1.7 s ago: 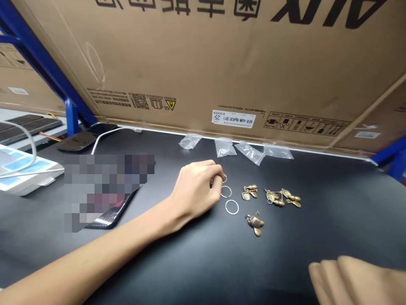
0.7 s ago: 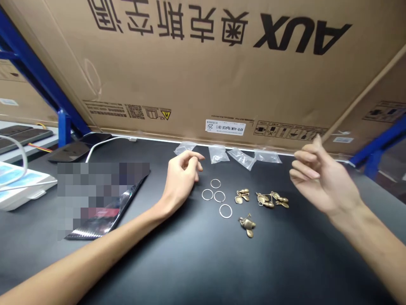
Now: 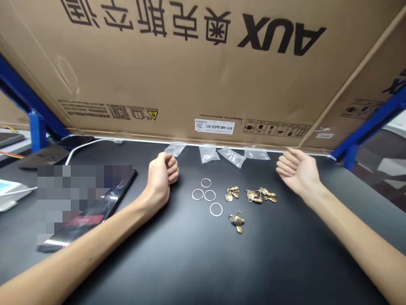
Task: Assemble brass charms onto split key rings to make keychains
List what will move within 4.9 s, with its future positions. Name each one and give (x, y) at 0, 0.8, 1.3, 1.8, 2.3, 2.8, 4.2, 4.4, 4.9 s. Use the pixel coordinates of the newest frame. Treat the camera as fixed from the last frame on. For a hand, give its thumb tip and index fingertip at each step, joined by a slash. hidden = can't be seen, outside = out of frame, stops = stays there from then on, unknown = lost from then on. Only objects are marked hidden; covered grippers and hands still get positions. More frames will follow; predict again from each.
silver split key ring: (206, 183) (206, 183) (206, 183) (205, 181) (200, 182) (223, 186) (225, 188) (229, 195) (225, 190)
brass gourd charm: (258, 201) (258, 201) (258, 201) (256, 200) hidden hidden hidden (233, 193) (226, 194)
left hand: (174, 156)/(165, 167) (176, 157)/(165, 167) (194, 163)/(188, 171) (207, 179)/(203, 180) (198, 179)/(194, 185) (218, 187)/(217, 191) (224, 199)/(224, 202) (227, 204)/(225, 208) (222, 199)/(222, 202)
right hand: (287, 149)/(302, 163) (281, 152)/(298, 165) (267, 162)/(276, 166) (258, 200)/(257, 203) (256, 200)/(257, 204) (236, 196)/(237, 200) (241, 193)/(245, 199) (236, 197)/(238, 204) (240, 199)/(228, 197)

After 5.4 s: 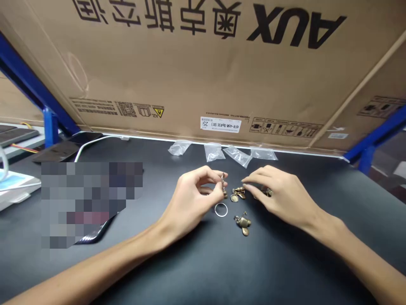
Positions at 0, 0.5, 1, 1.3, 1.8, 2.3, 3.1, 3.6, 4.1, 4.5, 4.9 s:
silver split key ring: (223, 181) (223, 181) (225, 183) (224, 183) (225, 183) (231, 189) (232, 190) (231, 192) (223, 182) (224, 183) (230, 189)
brass teardrop charm: (242, 196) (242, 196) (242, 196) (242, 196) (242, 196) hidden hidden hidden (232, 189) stops
left hand: (226, 185)/(222, 190) (226, 188)/(223, 190) (227, 189)/(223, 194) (227, 190)/(223, 195) (226, 190)/(224, 194) (225, 200)/(226, 205) (226, 200)/(226, 206) (228, 200)/(229, 206) (226, 181)/(226, 186) (227, 184)/(226, 187) (223, 197)/(226, 200)
right hand: (249, 186)/(243, 184) (242, 192)/(239, 193) (243, 188)/(241, 189) (246, 187)/(241, 185) (242, 192)/(241, 195) (244, 194)/(240, 196) (246, 192)/(242, 193) (243, 201)/(236, 200) (241, 193)/(237, 189) (238, 192)/(237, 194) (242, 191)/(238, 191)

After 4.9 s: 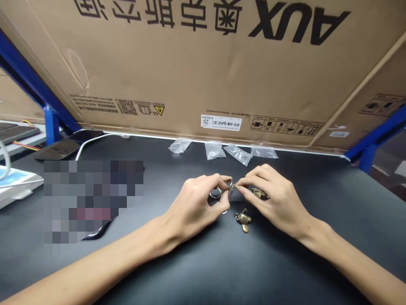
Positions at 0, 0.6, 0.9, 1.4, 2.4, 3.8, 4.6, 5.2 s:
silver split key ring: (230, 186) (233, 189) (234, 191) (232, 192) (232, 191) (227, 175) stops
silver split key ring: (215, 193) (215, 193) (215, 193) (215, 193) (215, 193) (215, 193) (230, 189) (239, 192)
brass gourd charm: (228, 193) (231, 196) (235, 203) (239, 203) (226, 201) (218, 177) stops
round brass tag charm: hidden hidden (237, 198) (238, 199) hidden (222, 173) stops
left hand: (224, 194)/(226, 197) (230, 190)/(239, 178) (232, 187)/(235, 189) (227, 190)/(231, 193) (227, 189)/(232, 187) (217, 189)/(217, 189) (221, 189)/(221, 190) (236, 195)/(243, 204)
right hand: (242, 188)/(239, 188) (245, 191)/(241, 190) (247, 190)/(244, 189) (245, 195)/(243, 194) (247, 192)/(244, 192) (246, 190)/(243, 192) (236, 201)/(234, 198) (247, 186)/(241, 189)

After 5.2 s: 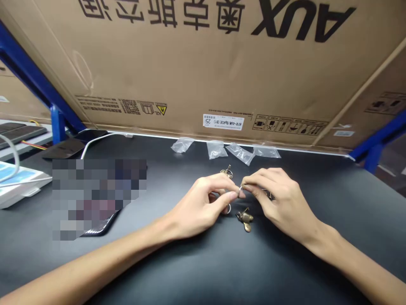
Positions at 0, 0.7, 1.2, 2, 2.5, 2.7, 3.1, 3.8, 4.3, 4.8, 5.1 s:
silver split key ring: (240, 191) (242, 191) (230, 182) (231, 187) (234, 194) (233, 193) (230, 187) (228, 181) (231, 182) (234, 190) (229, 180)
brass gourd charm: hidden hidden (245, 185) (250, 188) (243, 193) (236, 194) hidden hidden hidden hidden hidden
brass teardrop charm: hidden hidden hidden hidden hidden hidden hidden hidden (245, 184) (237, 193) (239, 187)
left hand: (238, 193)/(245, 203) (237, 195)/(244, 203) (228, 189)/(230, 194) (225, 196)/(229, 199) (230, 205)/(230, 209) (228, 201)/(230, 205) (228, 190)/(229, 195) (225, 187)/(228, 189) (226, 193)/(228, 197) (228, 195)/(230, 201) (226, 190)/(229, 192)
right hand: (249, 185)/(243, 188) (250, 186)/(243, 189) (259, 180)/(256, 180) (251, 193)/(255, 196) (245, 197)/(247, 204) (242, 198)/(238, 198) (241, 200)/(233, 197) (260, 188)/(258, 191) (254, 182)/(250, 184) (248, 199)/(242, 198) (253, 190)/(244, 190)

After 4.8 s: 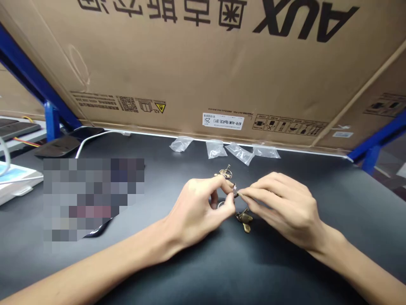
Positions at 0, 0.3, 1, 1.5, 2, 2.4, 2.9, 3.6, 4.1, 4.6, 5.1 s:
silver split key ring: (234, 191) (229, 180) (234, 189) (233, 185) (232, 181) (233, 182) (237, 189) (231, 189) (236, 191) (233, 187) (244, 184)
brass gourd charm: hidden hidden hidden (233, 192) (233, 191) (234, 194) (237, 197) (227, 199) (243, 202) (229, 200) (235, 190)
brass teardrop charm: (237, 194) (239, 188) (236, 195) hidden hidden hidden hidden (230, 202) (244, 207) (242, 201) (241, 197)
round brass tag charm: (259, 193) (259, 193) (259, 193) (259, 193) (259, 193) (250, 182) (242, 191) (234, 197) (233, 198) (232, 199) hidden
left hand: (228, 196)/(230, 202) (226, 191)/(229, 192) (229, 195)/(234, 197) (228, 192)/(232, 190) (227, 189)/(233, 191) (225, 191)/(231, 190) (228, 197)/(232, 199) (227, 185)/(233, 184) (227, 189)/(235, 187) (229, 184)/(232, 187) (207, 174)/(209, 175)
right hand: (249, 200)/(242, 199) (254, 191)/(245, 190) (252, 201)/(244, 198) (258, 183)/(252, 181) (261, 188)/(258, 189) (258, 184)/(254, 185) (248, 192)/(244, 194) (249, 199)/(242, 198) (252, 196)/(245, 195) (246, 201)/(242, 201) (249, 182)/(249, 185)

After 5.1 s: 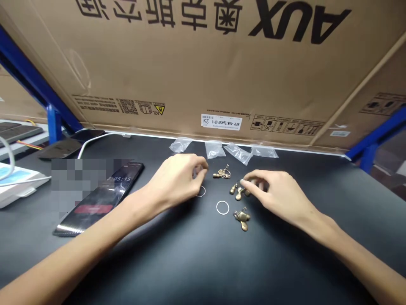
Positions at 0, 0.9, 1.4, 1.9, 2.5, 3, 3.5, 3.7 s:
silver split key ring: (200, 191) (229, 187) (235, 184) (238, 191) (226, 179) (229, 182) (233, 188) (231, 189)
brass teardrop charm: (239, 196) (239, 190) (239, 187) (239, 187) (239, 187) (239, 187) hidden hidden
small brass charm: hidden hidden hidden hidden (272, 189) (272, 187) (239, 190) (234, 189)
left hand: (205, 174)/(207, 175) (230, 192)/(228, 198) (233, 188)/(237, 189) (234, 198)/(237, 207) (223, 184)/(225, 188) (225, 190)/(226, 195) (225, 197)/(228, 202) (224, 195)/(228, 201)
right hand: (246, 181)/(246, 185) (238, 191)/(233, 194) (246, 184)/(240, 184) (244, 187)/(240, 190) (281, 179)/(278, 183) (275, 182)/(272, 187) (250, 189)/(245, 193) (243, 189)/(238, 192)

